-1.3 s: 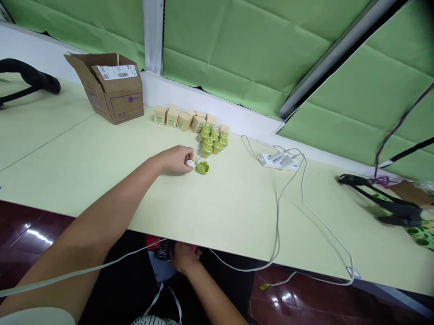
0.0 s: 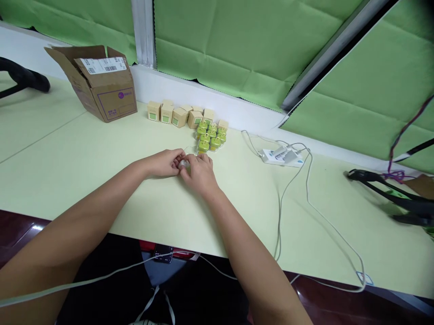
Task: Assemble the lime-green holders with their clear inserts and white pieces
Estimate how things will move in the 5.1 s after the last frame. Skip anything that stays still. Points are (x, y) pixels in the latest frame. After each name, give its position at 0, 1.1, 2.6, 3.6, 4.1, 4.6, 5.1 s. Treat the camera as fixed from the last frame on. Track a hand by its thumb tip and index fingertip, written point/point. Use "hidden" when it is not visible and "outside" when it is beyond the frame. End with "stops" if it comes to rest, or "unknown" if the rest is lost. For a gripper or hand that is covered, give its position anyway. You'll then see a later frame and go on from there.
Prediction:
small white rounded piece: (184, 164) (194, 152) (201, 151) (196, 158) stops
left hand: (179, 172)/(184, 164) (190, 156)/(184, 147) (193, 152)/(185, 143) (194, 156)/(191, 152) (195, 158)/(191, 150) (194, 158)/(193, 152) (191, 157)/(194, 154)
right hand: (184, 167)/(184, 161) (195, 154)/(196, 148) (197, 151)/(198, 144) (188, 160)/(191, 153) (189, 159)/(193, 153) stops

